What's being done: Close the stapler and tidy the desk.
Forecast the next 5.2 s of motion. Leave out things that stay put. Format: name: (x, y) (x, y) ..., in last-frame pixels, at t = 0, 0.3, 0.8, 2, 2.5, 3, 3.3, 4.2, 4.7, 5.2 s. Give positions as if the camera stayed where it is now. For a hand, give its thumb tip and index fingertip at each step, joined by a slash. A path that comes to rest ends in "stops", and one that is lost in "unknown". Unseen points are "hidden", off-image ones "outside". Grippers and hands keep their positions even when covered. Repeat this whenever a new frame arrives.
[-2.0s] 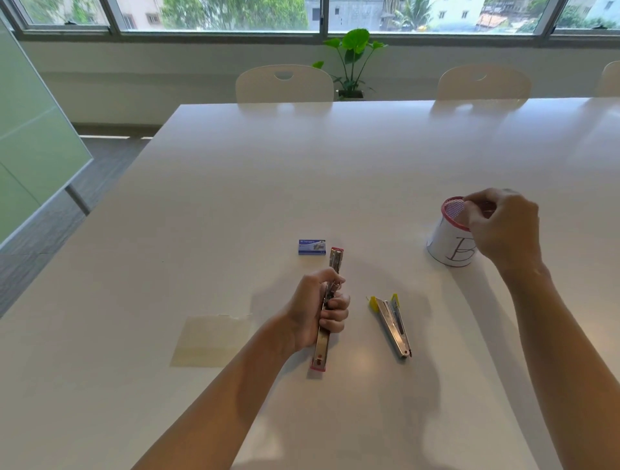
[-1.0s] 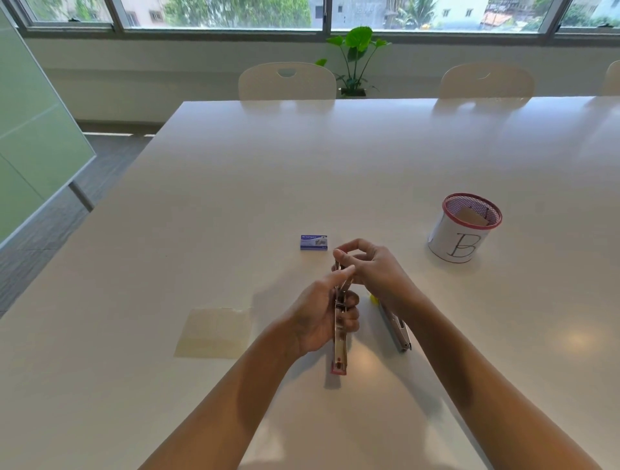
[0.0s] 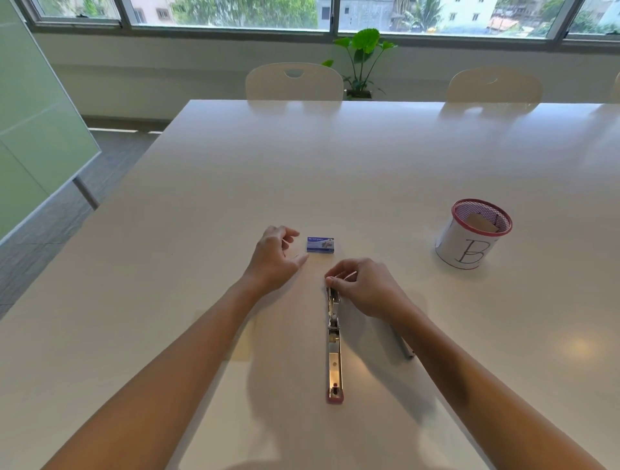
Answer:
small blue staple box: (321, 244) (321, 244) (320, 245) (308, 245) (307, 245) (310, 246) (326, 245) stops
left hand: (306, 253)/(298, 234) (315, 253)/(308, 230) (313, 249)/(313, 236) (308, 249)/(305, 229) (307, 246)/(305, 230) (308, 248)/(306, 233) (306, 250)/(302, 235) (307, 247)/(307, 243) stops
right hand: (327, 276)/(326, 278) (335, 251)/(339, 246) (334, 241)/(336, 251) (309, 239)/(307, 240) (306, 243)/(304, 241) (311, 232)/(314, 233) (342, 226)/(342, 232) (336, 235)/(337, 240) (335, 237)/(336, 242) (346, 233)/(346, 237)

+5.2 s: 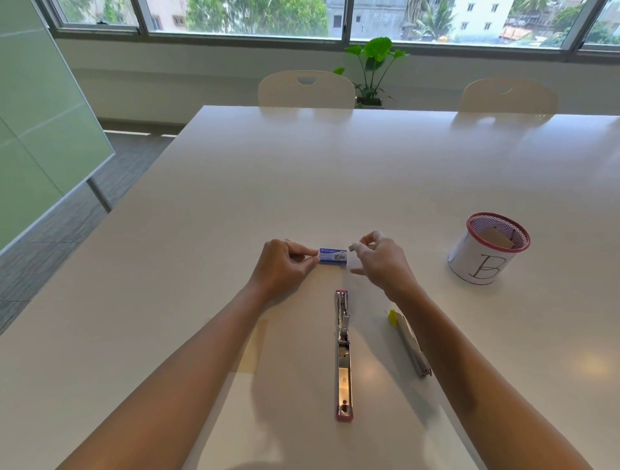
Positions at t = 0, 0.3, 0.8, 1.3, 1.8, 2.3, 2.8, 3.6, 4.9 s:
pink and metal stapler: (344, 352) (344, 352) (344, 352) (344, 351) (342, 310) (338, 308) (339, 307) (342, 302) (344, 300)
small strip of staples: (352, 249) (349, 266) (350, 288) (355, 284) (354, 287) (355, 279) (353, 282) hidden hidden
left hand: (319, 258)/(318, 252) (318, 256)/(311, 250) (332, 262)/(328, 260) (362, 321)/(331, 311) (347, 303)/(342, 302) (353, 295)/(350, 290) (353, 294)/(349, 290) (354, 293)/(350, 291) (358, 292)/(351, 264)
right hand: (357, 244)/(357, 248) (350, 262)/(355, 263) (354, 285)/(347, 282) (357, 279)/(352, 277) (355, 283)/(352, 280) (364, 274)/(353, 273) (362, 277)/(352, 276) (363, 282)/(351, 285) (361, 265)/(354, 270)

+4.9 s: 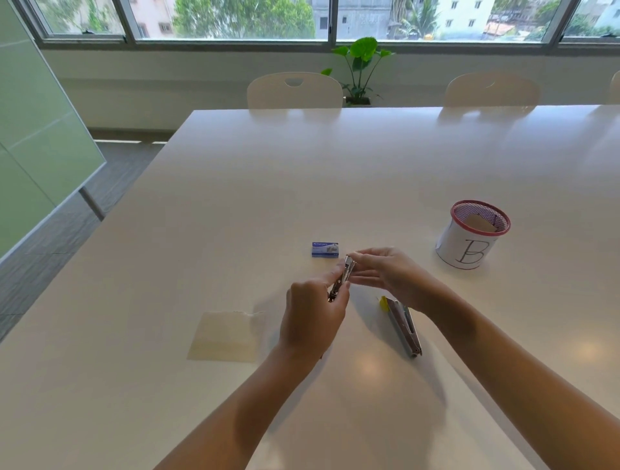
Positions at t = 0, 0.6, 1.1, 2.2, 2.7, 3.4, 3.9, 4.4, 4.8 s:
pink and metal stapler: (336, 289) (341, 283) (329, 302) (330, 275) (348, 272) (359, 284) (360, 284) (359, 281) (353, 266)
left hand: (349, 279)/(341, 254) (351, 274)/(338, 253) (329, 262)/(349, 276) (324, 263)/(347, 261) (342, 247)/(368, 260) (366, 273)/(379, 279) (364, 276)/(378, 280) (366, 271)/(377, 273) (367, 266)/(354, 259)
right hand: (352, 255)/(345, 260) (354, 248)/(344, 249) (349, 253)/(346, 248) (334, 283)/(331, 272) (348, 250)/(351, 243) (366, 253)/(352, 264) (366, 258)/(354, 265) (364, 250)/(351, 262) (358, 249)/(357, 262)

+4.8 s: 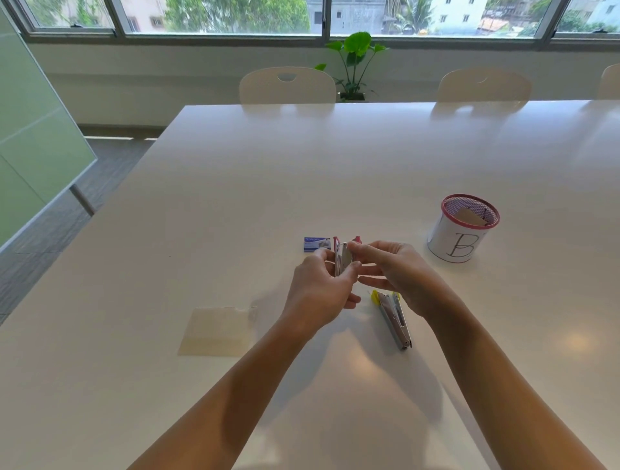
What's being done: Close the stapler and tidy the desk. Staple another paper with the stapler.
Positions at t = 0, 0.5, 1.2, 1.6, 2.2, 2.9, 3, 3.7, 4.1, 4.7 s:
pink and metal stapler: (344, 260) (356, 268) (357, 269) (352, 272) (353, 281) (359, 263) (365, 265) (360, 283) (379, 273) (362, 261)
tan piece of paper: (216, 331) (216, 331) (204, 347) (228, 329) (275, 290) (298, 278) (300, 280) (304, 295) (304, 292) (313, 295)
left hand: (357, 260)/(345, 253) (310, 270)/(300, 270) (209, 356)/(227, 292) (242, 341)/(237, 300) (307, 278)/(307, 275) (309, 274)/(328, 266) (304, 275)/(327, 270) (313, 284)/(332, 276) (309, 285)/(323, 268) (316, 282)/(329, 263)
right hand: (349, 243)/(348, 256) (356, 244)/(348, 259) (351, 245)/(344, 259) (343, 248)/(338, 263) (325, 244)/(324, 260) (323, 272)/(326, 260) (326, 269)/(330, 261) (334, 289)/(326, 275) (360, 271)/(339, 259) (328, 259)/(333, 268)

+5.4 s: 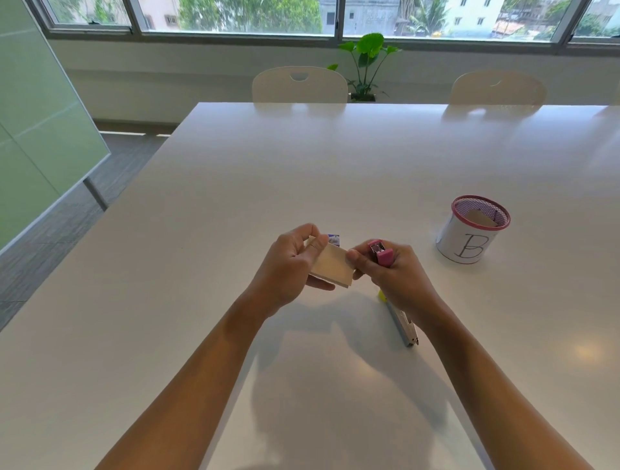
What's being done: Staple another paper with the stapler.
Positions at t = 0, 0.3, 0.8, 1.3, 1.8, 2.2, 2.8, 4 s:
pink and metal stapler: (382, 254) (389, 249) (378, 270) (364, 264) (365, 274) (361, 276) (359, 279) (353, 283)
tan piece of paper: (330, 264) (335, 247) (312, 235) (324, 236) (335, 247) (337, 253) (339, 255) (338, 248)
left hand: (326, 234)/(325, 252) (330, 244)/(325, 245) (298, 227)/(311, 226) (316, 230)/(313, 226) (333, 241)/(326, 238) (335, 242)/(332, 237) (338, 237)/(336, 238) (351, 244)/(349, 259)
right hand: (350, 250)/(347, 258) (356, 241)/(354, 250) (356, 258)/(352, 250) (339, 268)/(351, 259) (338, 263)/(332, 266) (356, 246)/(336, 265) (349, 250)/(333, 266) (345, 253)/(331, 269)

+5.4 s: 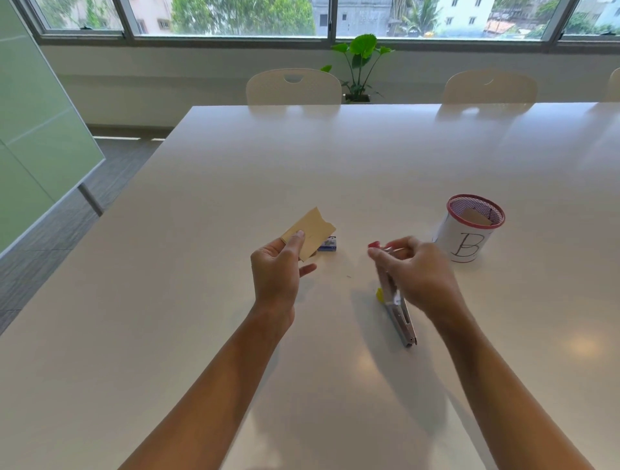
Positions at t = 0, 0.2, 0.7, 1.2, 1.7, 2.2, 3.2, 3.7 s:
pink and metal stapler: (384, 271) (427, 271) (433, 300) (437, 296) (441, 291) stops
tan piece of paper: (309, 234) (311, 236) (321, 240) (335, 250) (336, 258) stops
left hand: (297, 234)/(306, 232) (298, 236)/(307, 235) (309, 238)/(316, 236) (323, 246)/(331, 252) (318, 231)/(332, 241) (323, 241)/(334, 248) (330, 249)/(339, 252) (332, 249)/(341, 250)
right hand: (366, 248)/(382, 250) (411, 253)/(431, 254) (416, 280)/(437, 294) (355, 270)/(356, 233) (344, 260)/(341, 253) (351, 249)/(345, 240) (351, 249)/(353, 238) (346, 249)/(350, 237)

